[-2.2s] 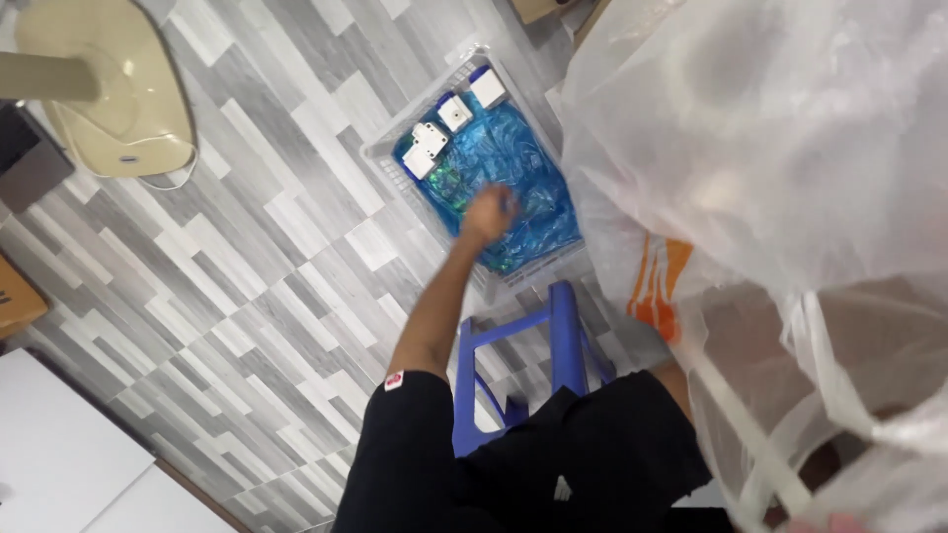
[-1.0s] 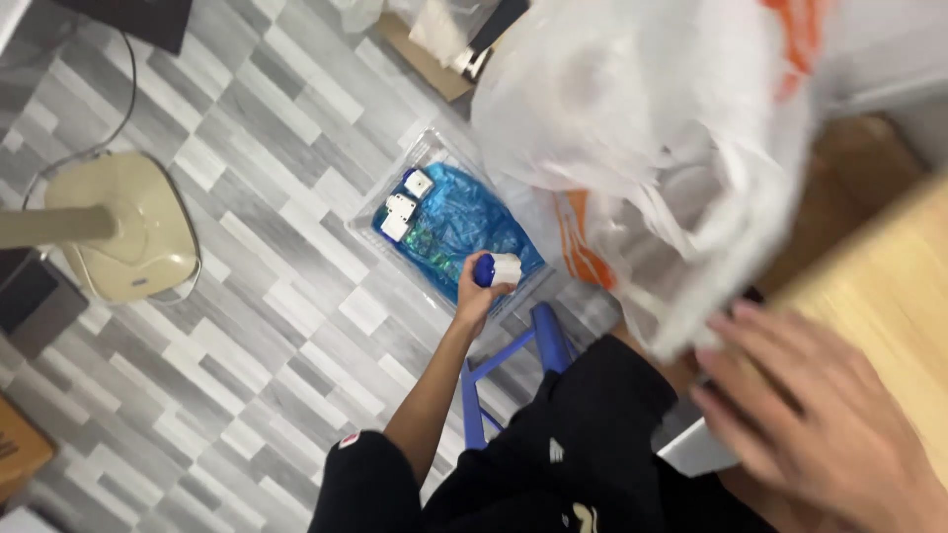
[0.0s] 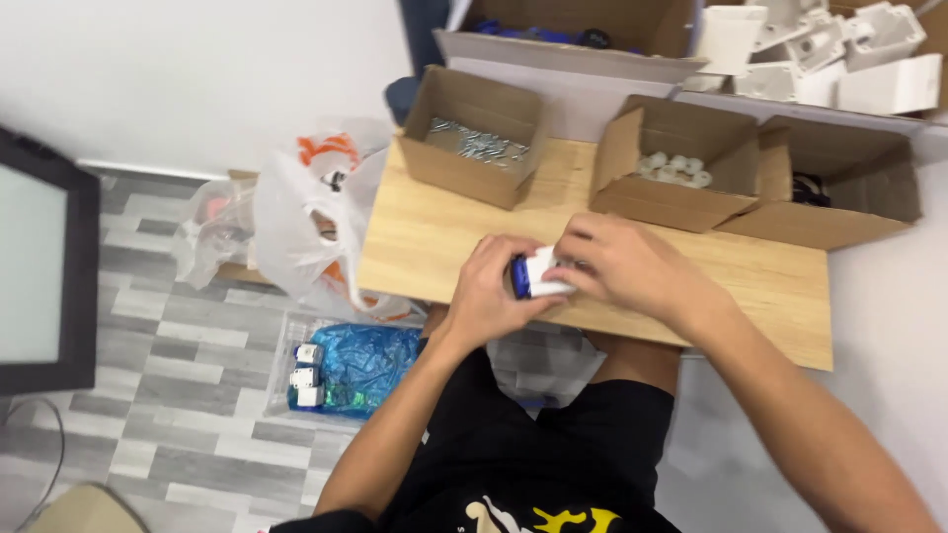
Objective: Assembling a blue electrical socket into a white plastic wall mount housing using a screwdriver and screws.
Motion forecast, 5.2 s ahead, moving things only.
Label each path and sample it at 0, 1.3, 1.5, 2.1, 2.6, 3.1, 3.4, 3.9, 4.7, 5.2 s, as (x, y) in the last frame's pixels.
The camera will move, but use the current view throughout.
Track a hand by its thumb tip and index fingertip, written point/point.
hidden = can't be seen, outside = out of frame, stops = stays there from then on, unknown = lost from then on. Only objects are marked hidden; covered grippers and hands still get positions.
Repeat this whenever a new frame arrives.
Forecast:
blue socket in white housing: (539, 274) (557, 276) (556, 275) (552, 271) (555, 258) (557, 286) (567, 287) stops
white plastic cap nut: hidden hidden hidden hidden hidden (702, 230) (695, 265) (720, 184) hidden hidden
orange-handled screwdriver: (567, 247) (567, 247) (567, 247) (567, 247) (567, 247) (567, 247) (567, 247) (567, 247) (619, 260) (559, 362)
left hand: (563, 298)/(532, 262) (565, 306)/(552, 263) (567, 304)/(552, 263) (569, 304)/(557, 263) (564, 302)/(555, 271) (567, 320)/(553, 267) (647, 301)/(633, 258) (710, 204)/(732, 148) (539, 311)/(533, 292) (557, 412)/(560, 325)
right hand: (557, 276)/(564, 261) (582, 287)/(567, 272) (575, 287)/(574, 280) (572, 280)/(565, 269) (583, 260)/(573, 251) (700, 249)/(740, 221) (701, 283)/(729, 251) (712, 287)/(720, 274) (675, 287)/(687, 272) (661, 523)/(659, 511)

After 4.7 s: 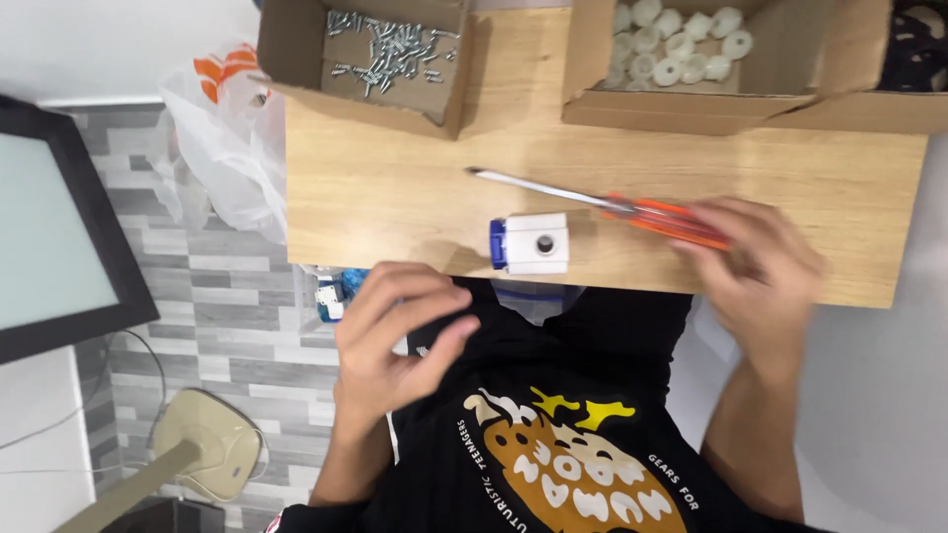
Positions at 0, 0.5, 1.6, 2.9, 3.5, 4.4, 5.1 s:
blue socket in white housing: (530, 244) (530, 244) (583, 220) (584, 221) (586, 220) (582, 229) (577, 228)
orange-handled screwdriver: (607, 204) (506, 378) (420, 289) (423, 276) (426, 259) (429, 279) (421, 268)
left hand: (478, 318)/(465, 299) (463, 508)/(481, 373) (393, 313)/(396, 286) (396, 293)/(406, 269) (397, 276)/(415, 253) (395, 282)/(424, 285) (367, 273)/(371, 261)
right hand: (685, 232)/(701, 214) (631, 521)/(632, 507) (572, 262)/(585, 192) (571, 263)/(582, 195) (571, 263)/(581, 196) (568, 266)/(578, 205) (563, 270)/(568, 203)

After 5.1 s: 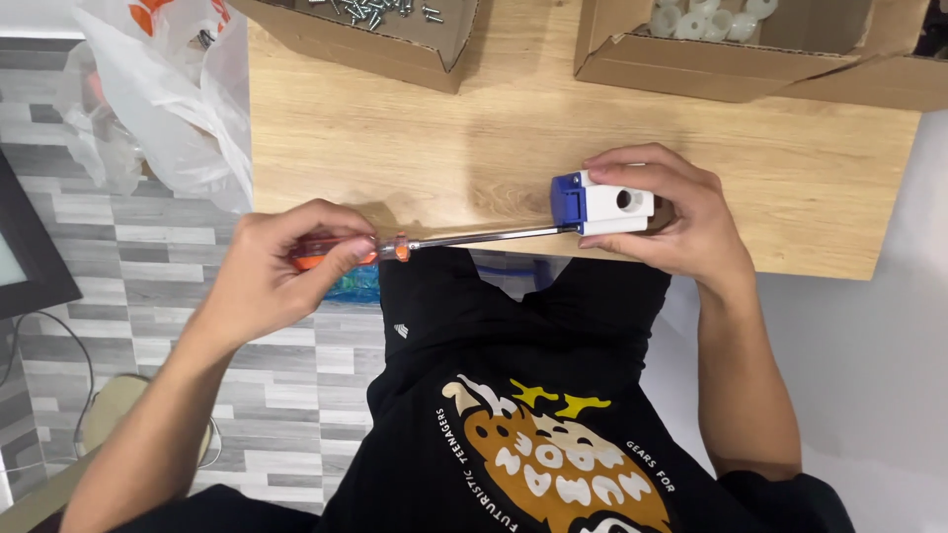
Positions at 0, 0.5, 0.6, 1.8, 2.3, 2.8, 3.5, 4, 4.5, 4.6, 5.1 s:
left hand: (367, 250)/(369, 237) (355, 266)/(349, 240) (354, 262)/(349, 237) (348, 253)/(337, 237) (370, 264)/(362, 235) (341, 232)/(353, 229) (333, 232)/(351, 248) (367, 270)/(360, 251) (378, 276)/(344, 217) (361, 262)/(342, 232) (337, 230)/(348, 222)

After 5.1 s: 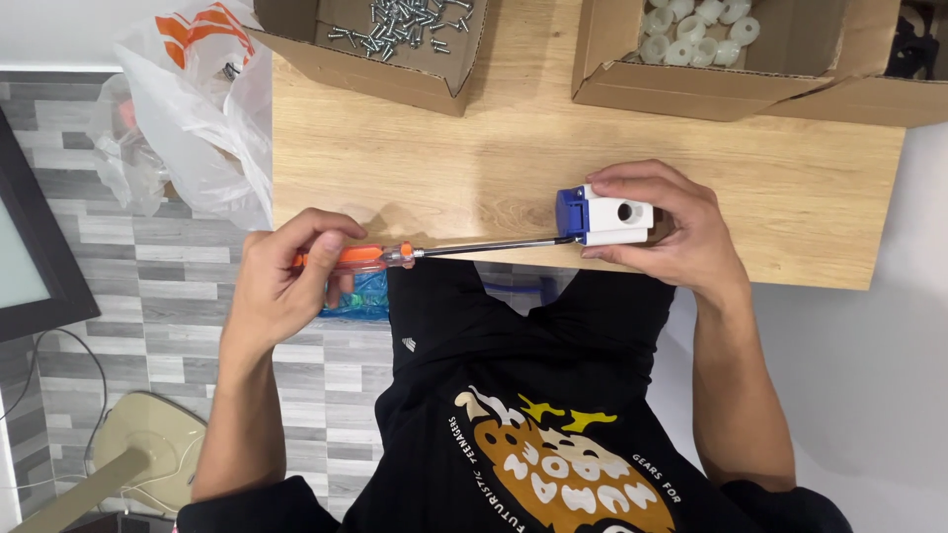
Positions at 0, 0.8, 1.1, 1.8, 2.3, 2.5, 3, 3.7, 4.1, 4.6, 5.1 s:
orange-handled screwdriver: (425, 253) (427, 254) (428, 254) (428, 261) (411, 272) (413, 245) (535, 344) (609, 320) (478, 95) (510, 191) (456, 236)
left hand: (348, 241)/(359, 234) (359, 250)/(364, 240) (373, 269)/(368, 253) (380, 285)/(369, 271) (331, 251)/(352, 260) (336, 270)/(362, 250) (525, 283)/(529, 265) (570, 252)/(574, 239) (443, 95)/(427, 57) (476, 219)/(471, 186) (435, 259)/(438, 234)

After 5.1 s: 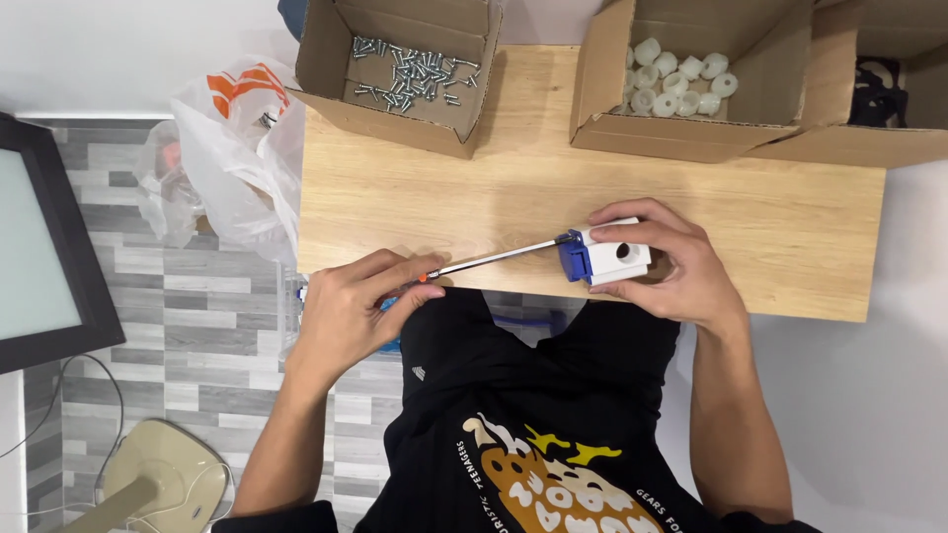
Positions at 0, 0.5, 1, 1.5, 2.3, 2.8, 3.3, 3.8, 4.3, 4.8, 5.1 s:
orange-handled screwdriver: (459, 266) (460, 263) (460, 263) (453, 267) (444, 261) (444, 259) (445, 263) (445, 258) (443, 249) stops
left hand: (439, 288)/(443, 265) (443, 281)/(447, 264) (441, 260)/(456, 269) (396, 283)/(407, 264) (387, 256)/(406, 248) (373, 256)/(389, 254) (391, 286)/(377, 269) (381, 265)/(364, 244) (358, 250)/(357, 235) (385, 271)/(368, 251) (372, 254)/(371, 236)

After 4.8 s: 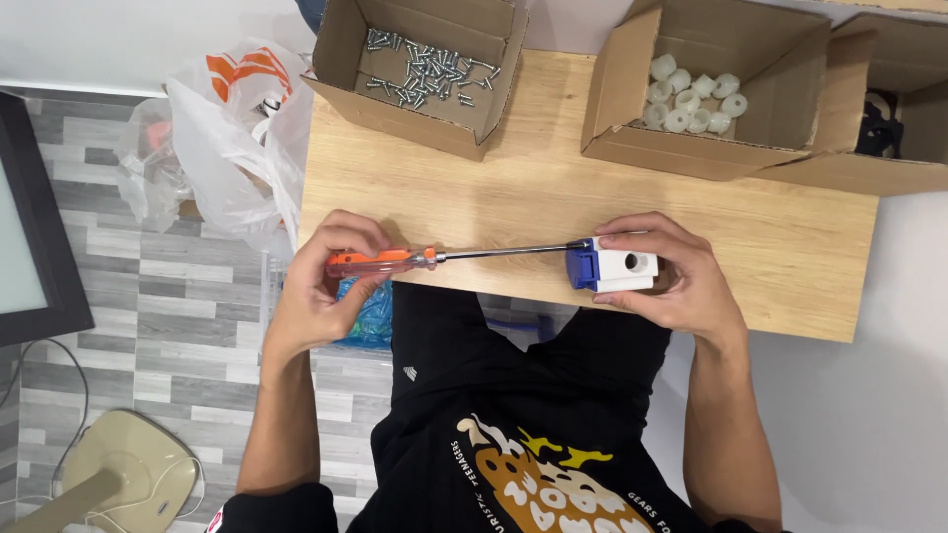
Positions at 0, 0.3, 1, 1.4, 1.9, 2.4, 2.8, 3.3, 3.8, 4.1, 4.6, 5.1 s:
orange-handled screwdriver: (450, 256) (450, 250) (451, 253) (450, 251) (448, 243) (447, 246) (448, 248) (401, 231) (379, 175) (343, 95) (317, 224) (292, 243)
small silver screw: (581, 244) (581, 246) (581, 247) (579, 245) (575, 245) (573, 243) (572, 246) (508, 218) (445, 223) stops
left hand: (391, 271)/(375, 250) (377, 253)/(377, 234) (396, 272)/(385, 242) (368, 237)/(375, 253) (379, 244)/(363, 222) (392, 260)/(363, 222) (359, 225)/(374, 235) (279, 233)/(315, 238) (247, 239)/(290, 209) (244, 219)/(262, 163) (268, 300)/(272, 269) (256, 308)/(257, 282)

